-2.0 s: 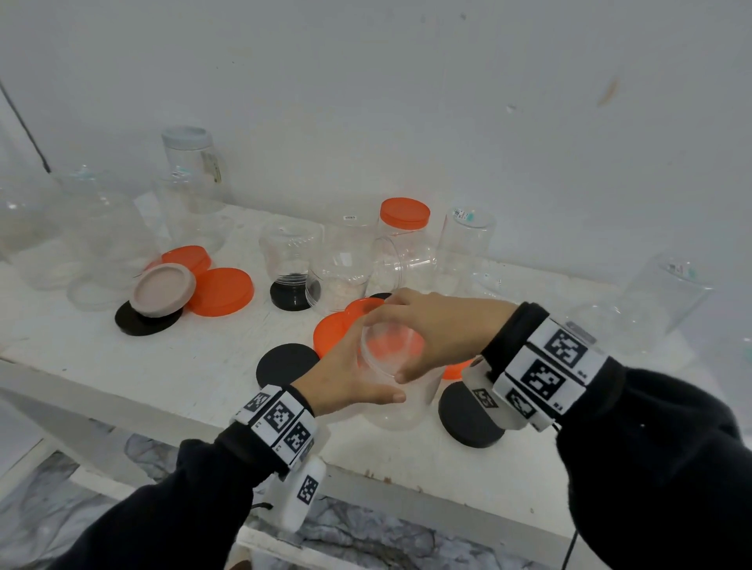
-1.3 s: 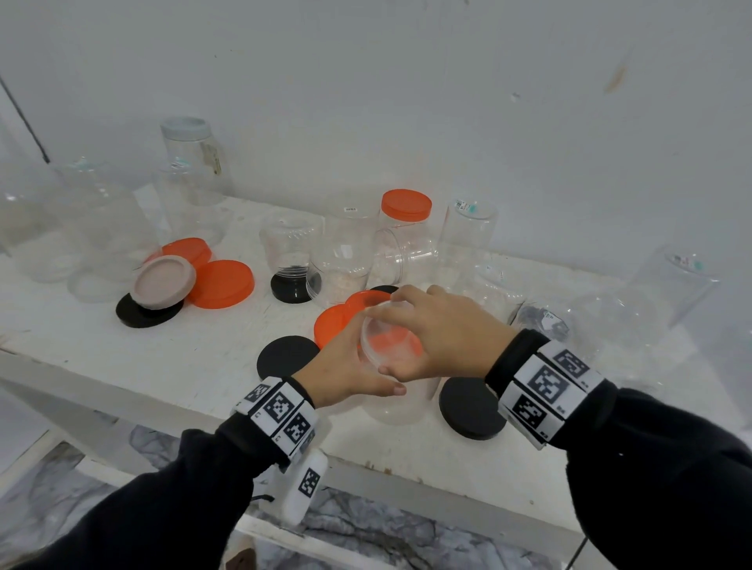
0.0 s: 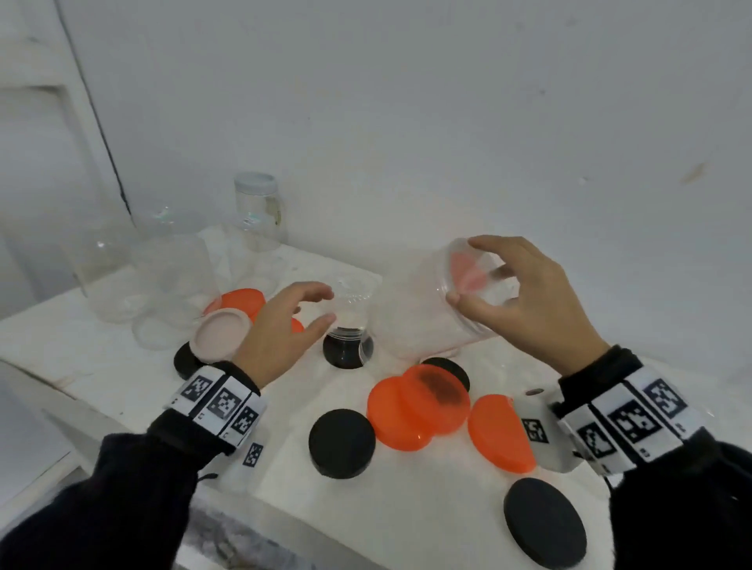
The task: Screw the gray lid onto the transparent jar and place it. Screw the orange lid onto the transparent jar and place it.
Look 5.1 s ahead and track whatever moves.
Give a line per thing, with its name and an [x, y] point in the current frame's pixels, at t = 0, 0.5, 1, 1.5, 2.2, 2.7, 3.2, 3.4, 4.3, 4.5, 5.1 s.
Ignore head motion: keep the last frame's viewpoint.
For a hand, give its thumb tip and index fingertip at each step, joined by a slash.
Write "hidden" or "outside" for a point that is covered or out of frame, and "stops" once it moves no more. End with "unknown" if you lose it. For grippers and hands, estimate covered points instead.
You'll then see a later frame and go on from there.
transparent jar: [429, 303] [381, 228] [348, 222] [343, 239] [339, 247] [328, 241] stops
translucent gray lid: [474, 277] [411, 209] [364, 200] [345, 217] [339, 224] [328, 218] stops
short transparent jar: [349, 306] [349, 306] [349, 306] [349, 306] [349, 306] [349, 306] [349, 306] [343, 304] [392, 256] [437, 268] [536, 346]
left hand: [338, 316]/[334, 292] [214, 235]/[203, 228] [201, 244]/[199, 246] [199, 244]/[199, 246] [202, 242]/[202, 244] [201, 241]/[200, 243] [203, 242]/[202, 243] [202, 242]/[202, 242] [315, 302]/[325, 293] [381, 384]/[398, 353] [433, 434]/[460, 376]
right hand: [452, 294]/[462, 242] [371, 207]/[395, 176] [324, 196]/[346, 172] [313, 219]/[330, 195] [316, 224]/[325, 215] [301, 214]/[309, 207] [330, 309]/[318, 265] [336, 316]/[321, 269] [385, 284]/[389, 210] [424, 300]/[446, 222] [528, 390]/[564, 306]

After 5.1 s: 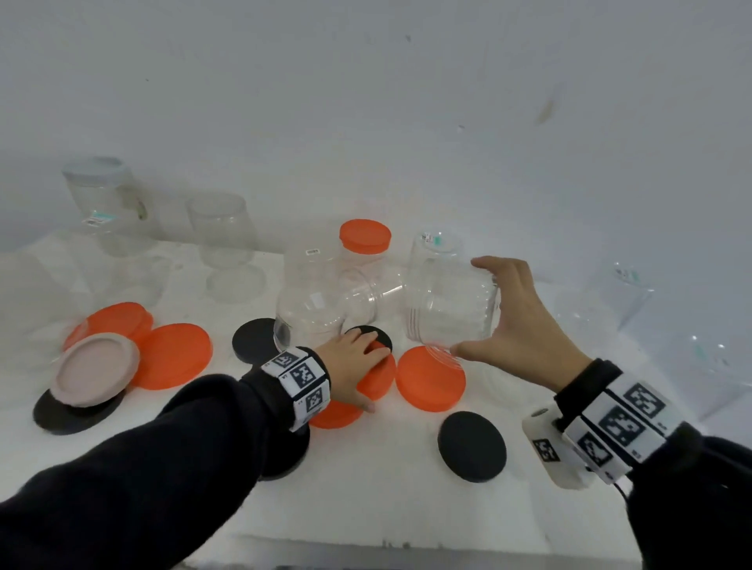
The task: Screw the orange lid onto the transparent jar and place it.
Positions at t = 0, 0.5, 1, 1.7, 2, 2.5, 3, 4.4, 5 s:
short transparent jar: [451, 304] [465, 379] [430, 409] [425, 425] [428, 436] [437, 443] [420, 455] stops
orange lid: [374, 371] [379, 378] [324, 367] [373, 386] [407, 406] [423, 412] [400, 410] [402, 413] [406, 417]
left hand: [374, 409]/[389, 345] [391, 425]/[401, 350] [364, 422]/[344, 330] [410, 451]/[397, 351] [438, 472]/[429, 371] [449, 487]/[449, 379] [412, 480]/[399, 366] [412, 474]/[403, 381] [413, 473]/[404, 375]
right hand: [452, 349]/[469, 263] [464, 429]/[479, 330] [428, 449]/[444, 375] [414, 469]/[425, 384] [412, 476]/[421, 392] [417, 478]/[430, 389] [413, 483]/[391, 366] [403, 472]/[382, 372] [432, 467]/[366, 412]

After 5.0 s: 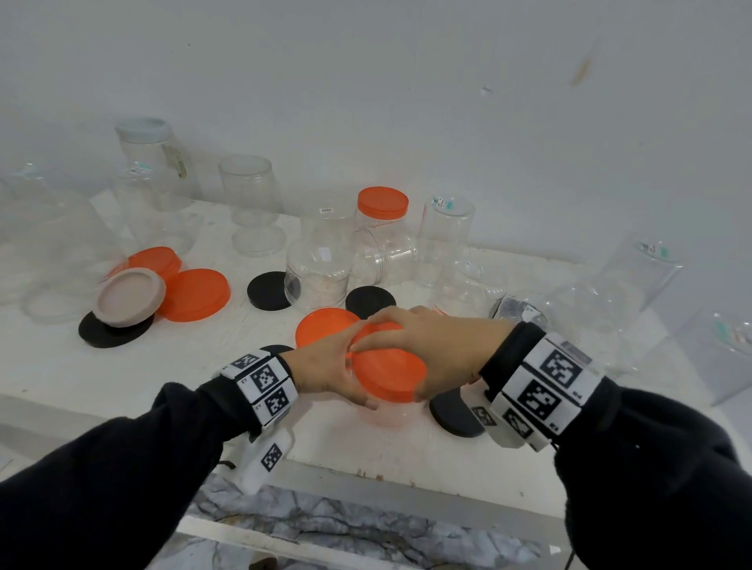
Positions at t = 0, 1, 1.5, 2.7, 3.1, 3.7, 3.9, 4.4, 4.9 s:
left hand: [385, 408]/[393, 325] [383, 407]/[391, 329] [385, 408]/[393, 328] [371, 406]/[389, 334] [372, 408]/[390, 334] [376, 410]/[388, 334] [375, 409]/[390, 333] [381, 415]/[389, 335] [374, 417]/[390, 343]
right hand: [403, 404]/[347, 347] [369, 397]/[365, 318] [367, 393]/[367, 320] [371, 402]/[354, 329] [374, 400]/[351, 331] [374, 403]/[354, 325] [374, 405]/[353, 333] [364, 398]/[359, 328] [361, 394]/[365, 324]

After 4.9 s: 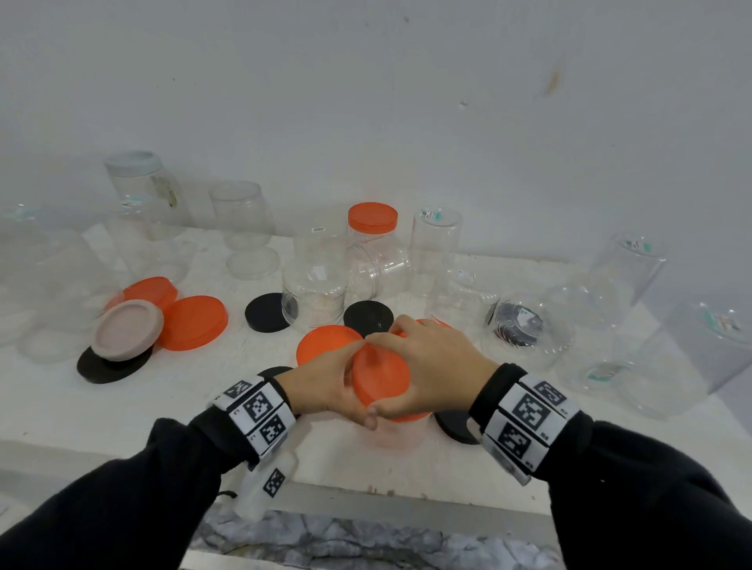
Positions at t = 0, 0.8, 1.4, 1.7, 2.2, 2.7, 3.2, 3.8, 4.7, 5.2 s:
short transparent jar: [394, 409] [360, 205] [337, 180] [330, 179] [315, 217] [319, 233] stops
orange lid: [390, 378] [389, 212] [366, 179] [355, 173] [323, 204] [325, 218] [319, 213] stops
short transparent jar: [378, 270] [378, 270] [378, 270] [378, 270] [378, 270] [378, 270] [378, 270] [374, 271] [374, 270] [407, 305]
transparent jar with white sticker: [320, 248] [320, 248] [318, 244] [293, 240] [269, 241] [268, 240] [267, 240] [271, 244] stops
left hand: [379, 428]/[389, 354] [323, 245]/[315, 203] [326, 247]/[319, 205] [301, 244]/[296, 202] [278, 234]/[276, 206] [279, 234]/[277, 205] [277, 234]/[274, 204] [282, 242]/[273, 204] [281, 243]/[271, 204] [312, 276]/[326, 262]
right hand: [365, 406]/[363, 336] [350, 231]/[387, 162] [331, 187]/[368, 135] [323, 178]/[354, 132] [305, 218]/[305, 174] [311, 229]/[304, 196] [315, 205]/[311, 188] [361, 271]/[343, 232] [367, 283]/[354, 225] [375, 331]/[389, 255]

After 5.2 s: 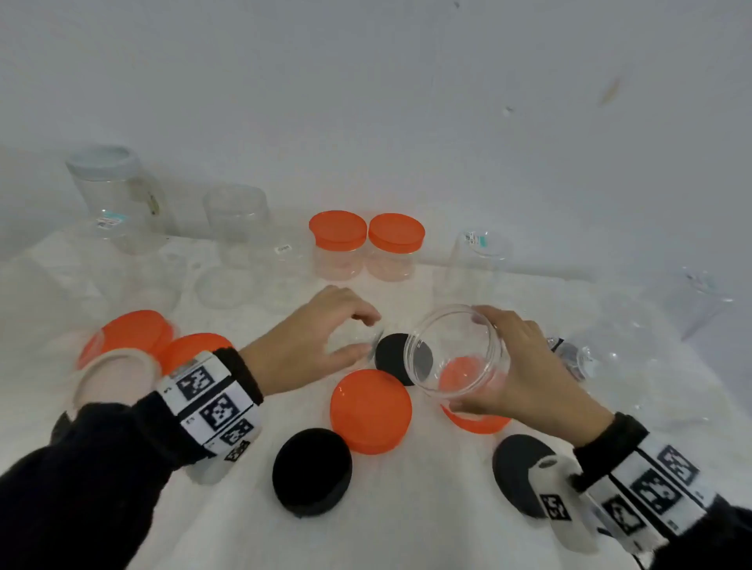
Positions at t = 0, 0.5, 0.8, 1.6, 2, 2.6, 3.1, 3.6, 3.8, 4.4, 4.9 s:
short transparent jar: [458, 356] [476, 424] [468, 453] [436, 433] [439, 446] [438, 451] [422, 459] [422, 462] stops
orange lid: [370, 410] [371, 409] [368, 406] [374, 399] [420, 418] [423, 418] [412, 418] [416, 423] stops
left hand: [372, 345]/[381, 320] [371, 473]/[402, 378] [375, 467]/[400, 379] [411, 496]/[403, 369] [463, 514]/[445, 389] [466, 526]/[441, 367] [437, 504]/[411, 390] [422, 491]/[413, 394] [418, 489]/[412, 398] [422, 495]/[416, 403] [417, 490]/[415, 399]
right hand: [448, 412]/[458, 312] [485, 486]/[494, 383] [491, 529]/[489, 412] [444, 500]/[462, 405] [433, 500]/[449, 410] [436, 522]/[466, 392] [415, 499]/[401, 382] [429, 489]/[387, 403] [447, 502]/[377, 421] [457, 500]/[380, 434] [437, 495]/[380, 419]

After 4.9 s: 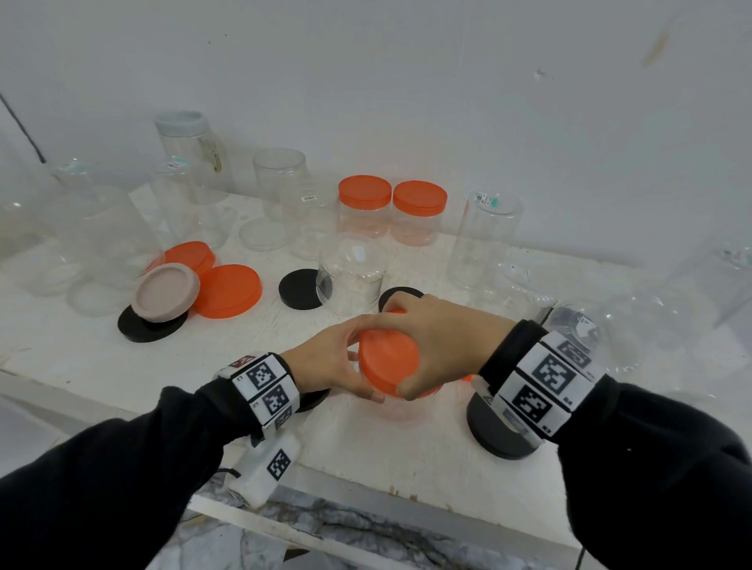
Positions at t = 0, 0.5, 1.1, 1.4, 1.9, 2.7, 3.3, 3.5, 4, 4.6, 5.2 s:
short transparent jar: [397, 389] [399, 390] [400, 389] [399, 390] [398, 392] [399, 394] [417, 395] [416, 394] [418, 394] [396, 270] [380, 256]
orange lid: [397, 357] [399, 358] [402, 356] [400, 357] [399, 358] [397, 357] [420, 359] [420, 358] [422, 358] [412, 246] [386, 234]
small transparent jar: [350, 273] [350, 273] [350, 273] [350, 273] [350, 273] [350, 273] [350, 273] [350, 273] [355, 276] [296, 293] [272, 288]
left hand: [383, 396]/[394, 323] [385, 401]/[395, 324] [386, 398]/[393, 321] [386, 400]/[394, 324] [383, 397]/[392, 324] [390, 403]/[396, 327] [346, 331]/[359, 305] [365, 257]/[359, 227] [382, 284]/[374, 234] [326, 301]/[319, 252] [304, 305]/[294, 253]
right hand: [391, 392]/[355, 327] [387, 397]/[358, 325] [380, 394]/[372, 313] [370, 385]/[372, 318] [382, 391]/[353, 320] [369, 386]/[362, 314] [390, 385]/[390, 312] [389, 383]/[391, 311] [394, 388]/[397, 311] [389, 272]/[408, 207] [370, 254]/[386, 212]

